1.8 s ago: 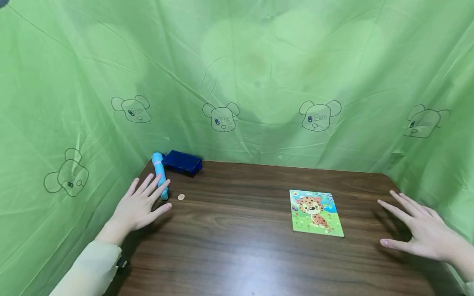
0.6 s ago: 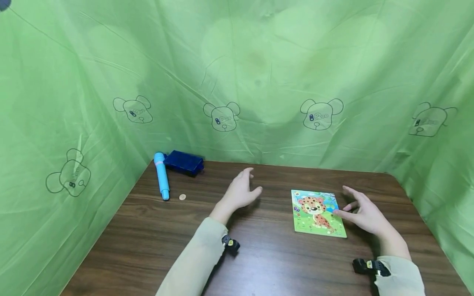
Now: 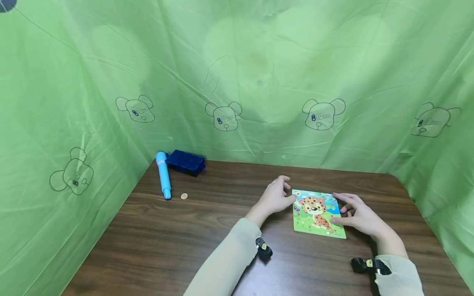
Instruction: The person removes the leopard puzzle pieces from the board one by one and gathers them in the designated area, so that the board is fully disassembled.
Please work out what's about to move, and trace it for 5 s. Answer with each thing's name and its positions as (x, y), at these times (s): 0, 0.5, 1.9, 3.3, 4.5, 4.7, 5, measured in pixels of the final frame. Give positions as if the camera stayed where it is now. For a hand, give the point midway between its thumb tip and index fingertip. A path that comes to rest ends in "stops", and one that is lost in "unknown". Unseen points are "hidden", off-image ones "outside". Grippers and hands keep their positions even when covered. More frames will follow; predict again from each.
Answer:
left hand: (292, 188) (300, 196) (300, 201) (301, 201) (301, 195) stops
right hand: (334, 208) (334, 211) (333, 210) (333, 215) (330, 213) (323, 212) (320, 214)

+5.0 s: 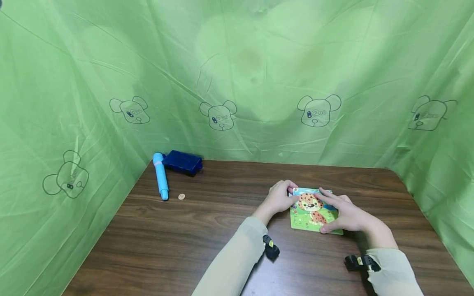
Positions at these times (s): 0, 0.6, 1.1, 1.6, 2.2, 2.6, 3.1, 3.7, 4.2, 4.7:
blue and orange corner puzzle piece: (298, 194) (298, 194) (263, 186) (212, 184) (207, 189) (203, 189) stops
left hand: (298, 194) (296, 191) (259, 184) (209, 181) (204, 187) (200, 188) (199, 188) (199, 189) (201, 185) (253, 187)

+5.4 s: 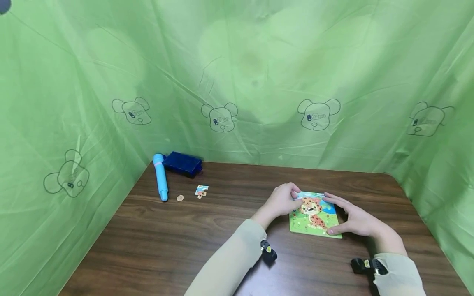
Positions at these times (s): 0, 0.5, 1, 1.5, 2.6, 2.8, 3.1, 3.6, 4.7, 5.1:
left hand: (300, 199) (304, 201) (307, 201) (308, 201) (307, 196) (307, 196) (307, 196) (307, 196) (304, 190) (304, 190)

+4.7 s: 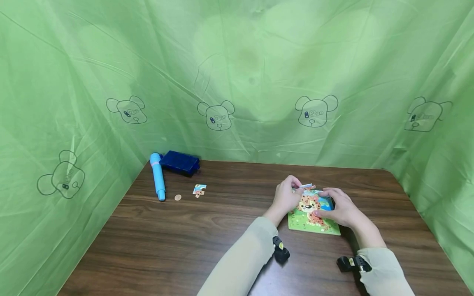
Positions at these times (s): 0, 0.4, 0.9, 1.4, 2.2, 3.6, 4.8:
orange spotted edge puzzle piece: (306, 187) (306, 190) (293, 188) (245, 181) (219, 186) (222, 192) (221, 192)
left hand: (302, 188) (302, 187) (288, 185) (239, 179) (213, 184) (217, 191) (217, 190)

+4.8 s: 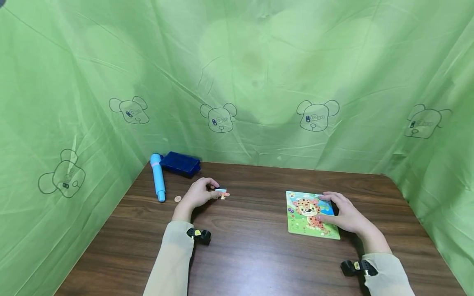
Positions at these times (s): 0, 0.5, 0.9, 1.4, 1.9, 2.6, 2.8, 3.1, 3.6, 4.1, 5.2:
left hand: (218, 192) (216, 185) (231, 185) (276, 191) (313, 195) (316, 204) (317, 205) (317, 204) (318, 204) (318, 203) (318, 199)
right hand: (318, 209) (326, 211) (331, 214) (331, 216) (332, 217) (332, 217) (331, 217) (331, 217) (331, 217) (331, 217) (329, 213)

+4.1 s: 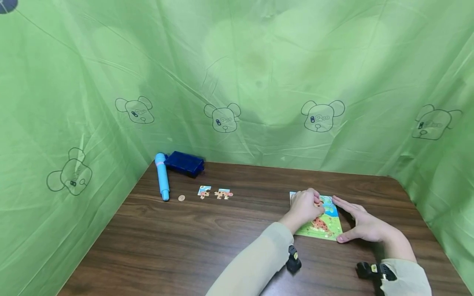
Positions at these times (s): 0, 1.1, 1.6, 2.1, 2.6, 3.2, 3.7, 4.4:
green and blue corner puzzle piece: (327, 203) (327, 202) (326, 200) (315, 191) (269, 180) (246, 183) (247, 193) (248, 194)
left hand: (322, 204) (322, 200) (320, 197) (309, 190) (263, 180) (239, 181) (241, 190) (242, 192)

